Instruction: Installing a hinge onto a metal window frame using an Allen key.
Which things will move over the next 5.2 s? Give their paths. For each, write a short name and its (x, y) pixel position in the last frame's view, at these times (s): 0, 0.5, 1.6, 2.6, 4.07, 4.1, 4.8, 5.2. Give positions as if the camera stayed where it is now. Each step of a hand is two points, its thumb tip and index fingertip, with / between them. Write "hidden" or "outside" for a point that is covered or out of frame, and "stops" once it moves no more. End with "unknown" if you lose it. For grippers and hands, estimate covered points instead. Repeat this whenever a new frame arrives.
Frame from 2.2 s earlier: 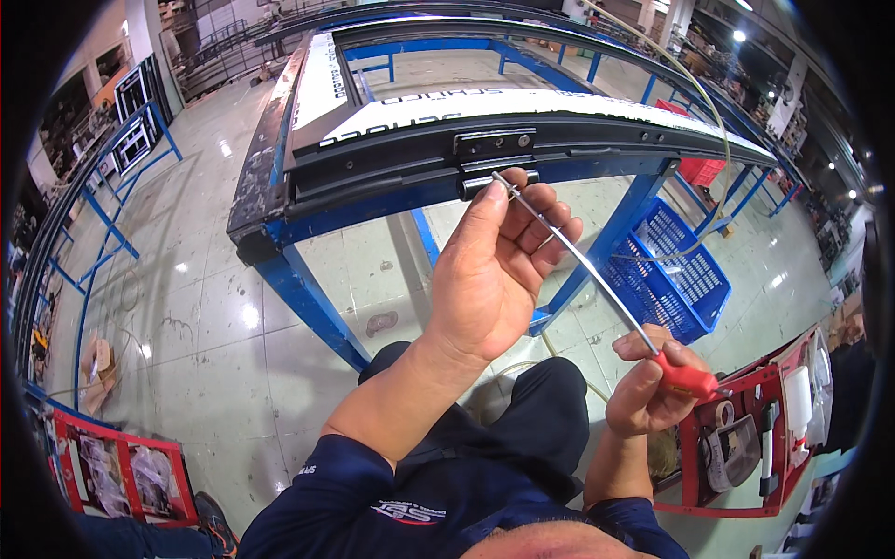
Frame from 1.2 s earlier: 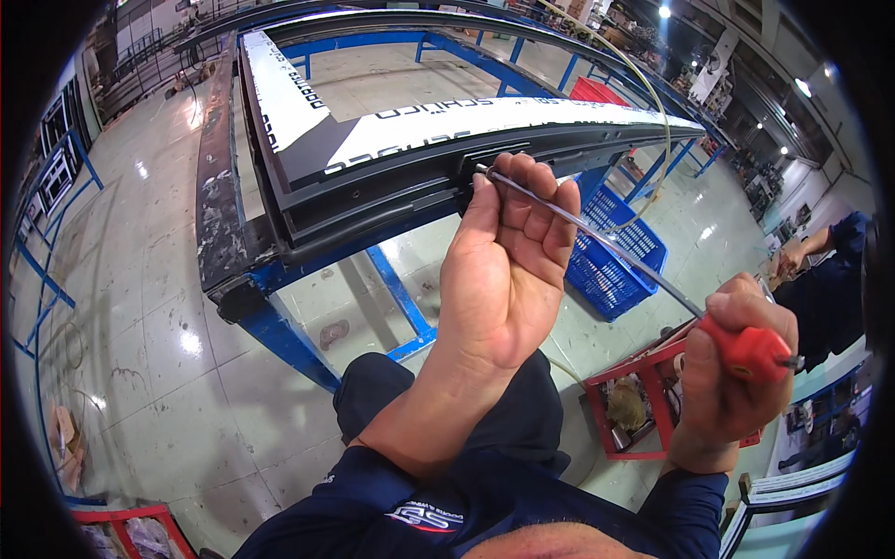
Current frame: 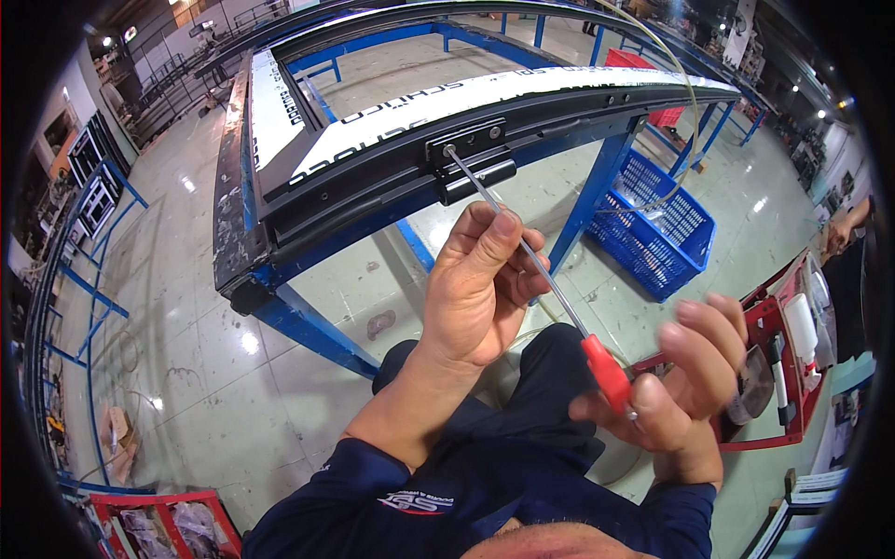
red T-handle Allen key: (566, 307) (585, 284) (591, 279) (610, 295) (511, 177) (523, 174) (517, 156) (542, 170)
small silver screw: (449, 150) (484, 149) (505, 149) (461, 152) stops
left hand: (491, 217)/(501, 216) (494, 198)/(521, 188) (498, 222)/(515, 191) (551, 287)/(549, 268) (437, 198)/(424, 98) (440, 201)/(427, 100) (432, 163)/(416, 111) (450, 185)/(462, 91)
right hand: (584, 384)/(638, 383) (600, 387)/(670, 298) (664, 326)/(718, 234) (603, 307)/(603, 257) (525, 193)/(509, 195) (528, 193)/(511, 194) (516, 173)/(510, 177) (533, 187)/(527, 182)

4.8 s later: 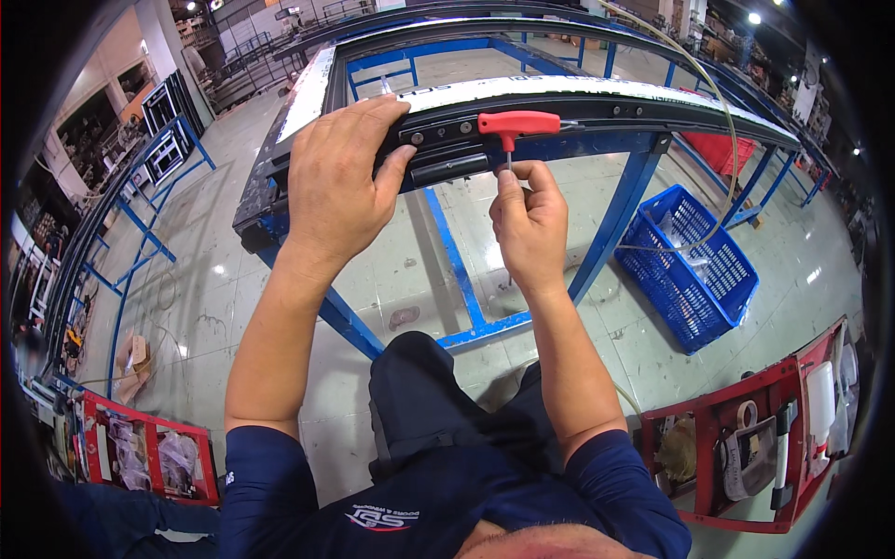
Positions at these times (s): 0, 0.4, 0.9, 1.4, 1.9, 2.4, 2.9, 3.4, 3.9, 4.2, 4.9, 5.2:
red T-handle Allen key: (509, 157) (537, 174) (479, 211) (485, 234) (489, 204) (496, 241) (535, 293) (538, 183) (549, 170) (632, 245) (599, 281) (590, 263)
left hand: (413, 152)/(401, 107) (441, 177)/(444, 91) (432, 182)/(424, 92) (424, 184)/(422, 82) (437, 145)/(410, 106) (448, 150)/(437, 96) (416, 181)/(445, 73) (378, 163)/(401, 96) (393, 158)/(419, 91) (430, 153)/(422, 94) (520, 197)/(564, 185) (521, 172)/(562, 166)
right hand: (506, 172)/(502, 177) (526, 189)/(521, 184) (450, 172)/(467, 165) (455, 195)/(471, 177) (438, 179)/(446, 182) (452, 199)/(460, 197) (499, 276)/(499, 265) (491, 184)/(478, 168) (513, 202)/(498, 162) (589, 217)/(551, 214) (580, 245)/(560, 235) (573, 228)/(555, 220)

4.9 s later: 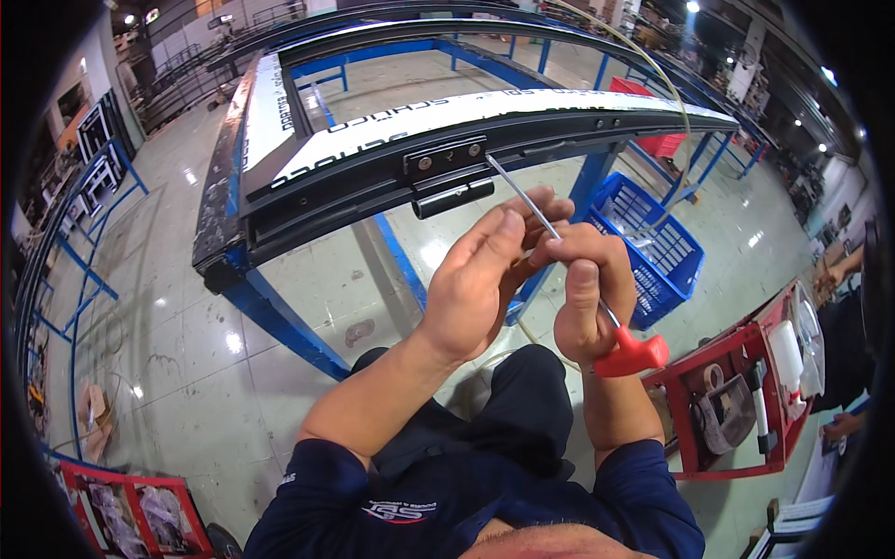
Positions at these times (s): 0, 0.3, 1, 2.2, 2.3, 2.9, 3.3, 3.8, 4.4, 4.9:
red T-handle Allen key: (594, 291) (584, 274) (601, 252) (596, 256) (594, 252) (591, 258) (566, 271) (546, 264) (574, 292) (538, 284)
small silver screw: (424, 162) (424, 162) (424, 162) (424, 162) (424, 162) (424, 162) (424, 162) (425, 162) (384, 162) (412, 163)
left hand: (511, 215)/(546, 198) (507, 188)/(548, 180) (519, 181)/(549, 189) (516, 165)/(541, 188) (514, 163)/(537, 182) (504, 175)/(538, 172) (482, 195)/(530, 182) (459, 198)/(511, 184) (485, 220)/(508, 198) (476, 222)/(495, 201)
right hand: (574, 258)/(553, 249) (570, 244)/(547, 236) (658, 339)/(663, 293) (595, 351)/(611, 328) (599, 345)/(615, 317) (620, 308)/(593, 274) (609, 346)/(583, 289) (588, 342)/(559, 276) (575, 397)/(694, 272) (551, 380)/(567, 308)

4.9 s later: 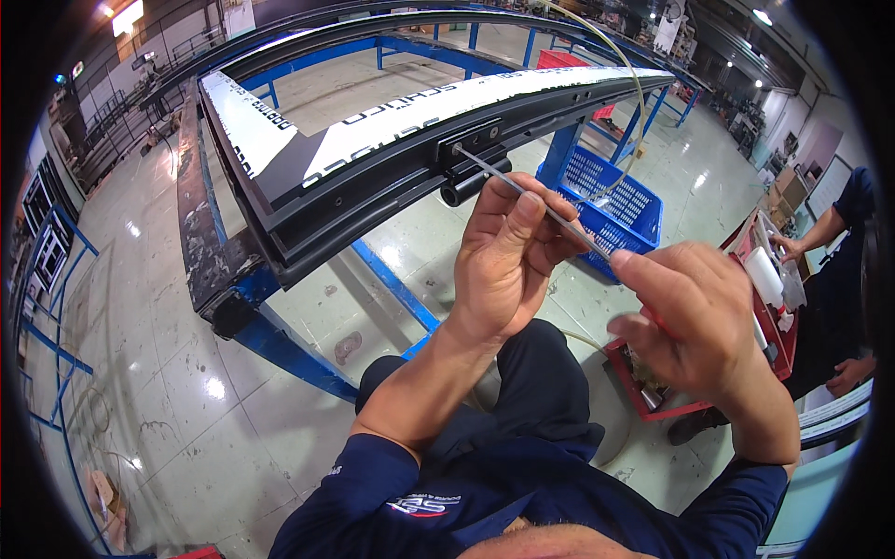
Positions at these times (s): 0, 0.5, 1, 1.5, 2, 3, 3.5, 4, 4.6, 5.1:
red T-handle Allen key: (594, 249) (598, 258) (599, 255) (600, 251) (619, 271) (609, 235) (610, 225) (606, 217) (593, 236) (580, 243)
left hand: (514, 202)/(530, 179) (516, 197)/(528, 186) (509, 192)/(531, 171) (511, 194)/(530, 171) (538, 208)/(555, 193) (526, 170)/(555, 167) (528, 170)/(557, 165) (543, 179)/(563, 166) (505, 190)/(527, 175) (491, 196)/(514, 170)
right hand: (623, 331)/(633, 263) (617, 370)/(622, 299) (646, 311)/(660, 304) (632, 331)/(661, 333) (653, 334)/(669, 329) (633, 276)/(641, 268) (638, 265)/(638, 259) (644, 244)/(649, 249) (624, 270)/(620, 254) (615, 277)/(616, 267)

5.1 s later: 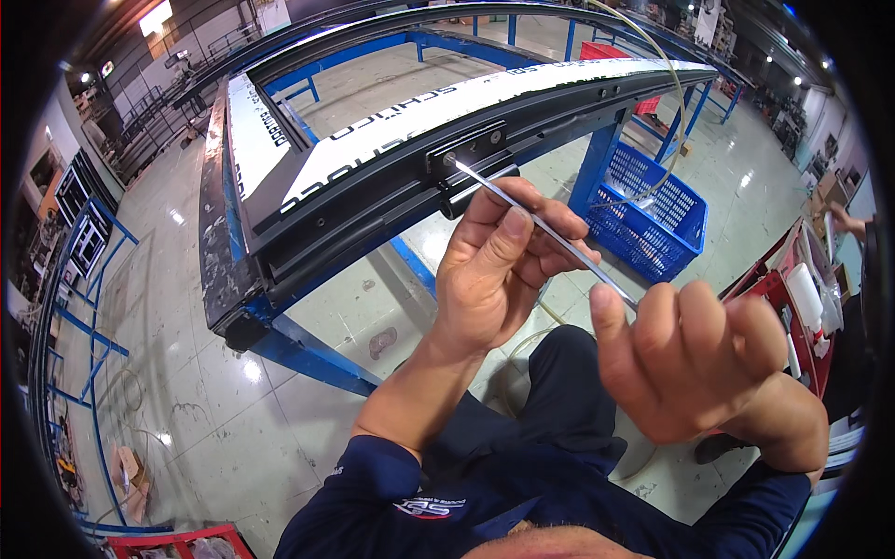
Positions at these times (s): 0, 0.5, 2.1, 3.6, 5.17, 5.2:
red T-handle Allen key: (598, 273) (584, 259) (609, 375) (712, 551) (824, 437) (840, 416)
black metal barrel hinge: hidden hidden (824, 286) (799, 298) (843, 257) (847, 259)
left hand: (503, 215)/(529, 185) (361, 112)/(350, 82) (362, 255)/(295, 158) (795, 301)/(792, 295) (850, 269)/(846, 249) (854, 272)/(849, 251)
right hand: (636, 312)/(637, 302) (636, 294)/(620, 285) (595, 401)/(601, 396) (711, 557)/outside (822, 432)/(815, 437) (838, 403)/(831, 407)

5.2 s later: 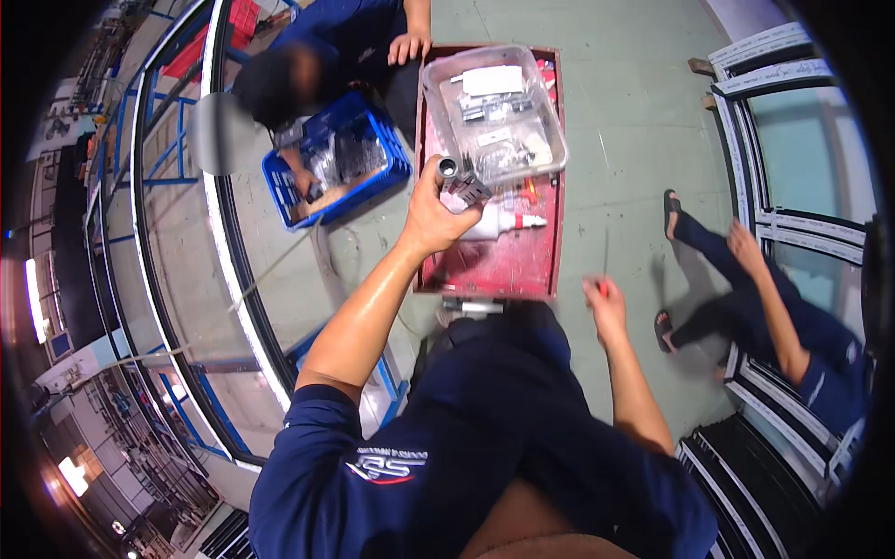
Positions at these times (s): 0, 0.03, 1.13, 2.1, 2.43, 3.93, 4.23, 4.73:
red T-handle Allen key: (604, 277) (600, 276) (471, 274) (412, 302) (437, 298) (479, 453) (475, 459) (490, 438)
black metal barrel hinge: (461, 182) (467, 190) (473, 328) (459, 351) (455, 354) (360, 408) (362, 403) (379, 420)
left hand: (479, 199)/(459, 170) (481, 217)/(461, 185) (462, 409)/(439, 339) (411, 386)/(435, 364) (399, 411)/(426, 378) (340, 413)/(349, 395) (340, 406)/(347, 383) (352, 421)/(355, 397)
right hand: (587, 289)/(586, 287) (581, 276)/(580, 272) (506, 278)/(483, 276) (478, 312)/(448, 316) (487, 306)/(461, 310) (533, 470)/(502, 461) (523, 469)/(493, 464) (525, 443)/(505, 438)

